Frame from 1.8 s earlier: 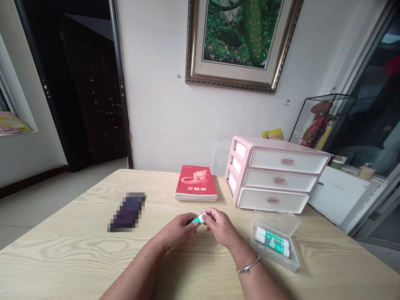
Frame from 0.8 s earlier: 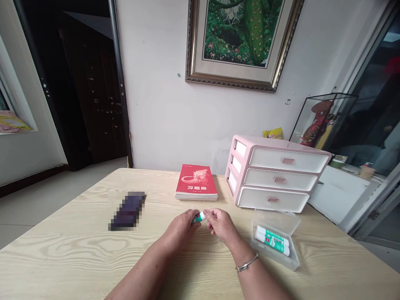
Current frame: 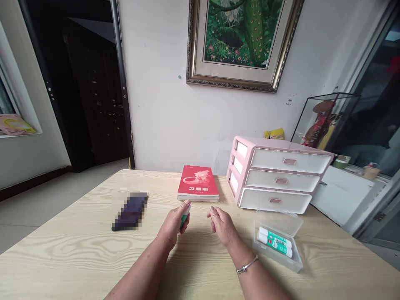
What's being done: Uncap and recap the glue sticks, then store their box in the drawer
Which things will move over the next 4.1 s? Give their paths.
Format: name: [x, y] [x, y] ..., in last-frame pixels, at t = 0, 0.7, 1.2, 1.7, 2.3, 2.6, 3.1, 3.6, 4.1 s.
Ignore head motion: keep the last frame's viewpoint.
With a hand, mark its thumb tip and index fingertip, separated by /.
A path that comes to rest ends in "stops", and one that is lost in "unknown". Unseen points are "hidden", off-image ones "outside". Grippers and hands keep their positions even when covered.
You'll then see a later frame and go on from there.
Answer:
green and white glue stick: [185, 217] [182, 216] [204, 216] [271, 237] [273, 239] [277, 239] hidden hidden hidden
clear plastic box: [277, 242] [277, 242] [277, 242] [277, 242] [277, 242] [277, 242] [252, 249] [245, 252] [247, 253]
left hand: [187, 201]/[188, 219] [184, 202]/[185, 217] [197, 208]/[211, 211] [200, 213]/[203, 215] [200, 216]/[199, 224] [200, 217]/[197, 226] [204, 223]/[203, 219] [230, 270]/[234, 239] [234, 260]/[237, 245]
right hand: [212, 206]/[208, 217] [208, 209]/[204, 216] [204, 216]/[203, 207] [271, 239]/[265, 230] [278, 239]/[271, 232] [288, 220]/[284, 204] [266, 232]/[256, 226] [261, 278]/[247, 252] [261, 273]/[248, 252]

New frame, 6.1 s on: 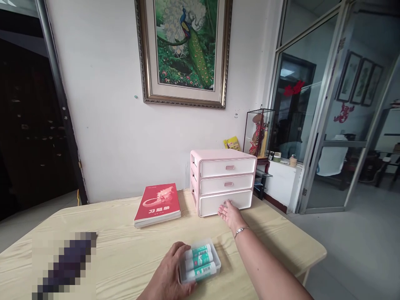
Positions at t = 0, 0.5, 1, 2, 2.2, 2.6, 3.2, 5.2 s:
clear plastic box: [200, 262] [200, 263] [197, 262] [221, 200] [227, 204] [230, 211] [231, 214] hidden
white drawer with pink handle: [226, 203] [226, 203] [233, 214] [241, 224] [241, 224] [241, 224] [241, 224] [224, 201]
left hand: [188, 285]/[194, 250] [189, 284]/[195, 248] [193, 283]/[196, 255] [224, 207]/[218, 195] [230, 211]/[224, 199] [228, 217]/[224, 205] [224, 212]/[226, 205] [157, 242]/[160, 239]
right hand: [226, 197]/[224, 203] [226, 195]/[225, 202] [234, 210]/[234, 214] [243, 222]/[241, 227] stops

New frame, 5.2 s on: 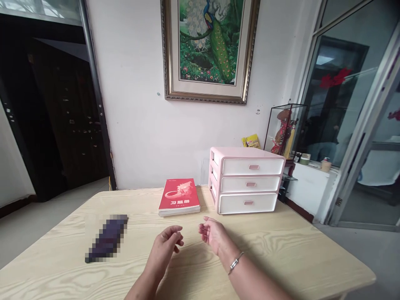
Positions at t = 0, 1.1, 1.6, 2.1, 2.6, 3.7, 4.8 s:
left hand: [182, 232]/[184, 229] [149, 201]/[144, 164] [149, 203]/[147, 165] [150, 205]/[151, 166] [152, 202]/[148, 165] [152, 196]/[148, 164] [194, 241]/[193, 250]

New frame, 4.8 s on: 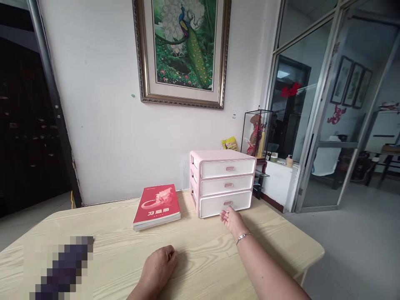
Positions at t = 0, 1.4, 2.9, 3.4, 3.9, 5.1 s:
clear plastic box: hidden [229, 213] hidden [230, 204] [235, 192] [172, 269]
white drawer with pink handle: [227, 203] [239, 222] stops
left hand: [173, 252]/[173, 263] [171, 252]/[170, 262] [172, 254]/[174, 258] [172, 252]/[174, 255] [170, 250]/[172, 256] [159, 242]/[155, 254]
right hand: [227, 202]/[226, 207] [241, 219]/[240, 226] unknown

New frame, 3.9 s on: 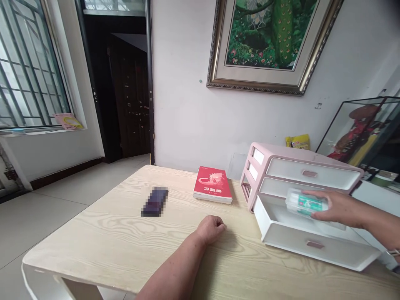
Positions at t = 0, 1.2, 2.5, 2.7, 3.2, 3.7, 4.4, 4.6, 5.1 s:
clear plastic box: [309, 204] [224, 242] [224, 242] [225, 242] [227, 243] [230, 244] [232, 244] [232, 244] [235, 247]
white drawer with pink handle: [311, 238] [305, 239] [290, 211] stops
left hand: [223, 226]/[223, 231] [215, 215]/[210, 222] [216, 216]/[214, 221] [219, 226]/[221, 221] [216, 256]/[227, 233] [224, 261]/[227, 231] [228, 261]/[228, 233] [229, 262]/[229, 234] [224, 267]/[231, 235]
right hand: [313, 208]/[302, 192] [311, 237]/[307, 244] [274, 215]/[277, 218] [252, 240]/[252, 230] [242, 264]/[238, 245] [247, 257]/[249, 257] [244, 249]/[243, 255] [248, 249]/[245, 254] [230, 260]/[226, 265]

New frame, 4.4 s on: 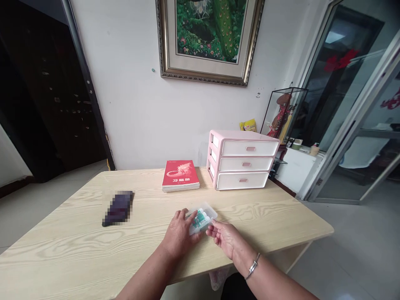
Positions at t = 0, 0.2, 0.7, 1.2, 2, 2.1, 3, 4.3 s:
left hand: [199, 234]/[197, 211] [200, 234]/[198, 212] [196, 239]/[199, 212] [196, 239]/[200, 214] [190, 207]/[191, 206] [188, 201]/[188, 204] [185, 204]/[186, 203] [185, 205]/[188, 207]
right hand: [211, 220]/[210, 224] [214, 218]/[212, 222] [200, 232]/[197, 238] [201, 231]/[198, 237] [220, 226]/[215, 223] [218, 228]/[212, 226] [203, 223]/[199, 218] [203, 226]/[197, 219]

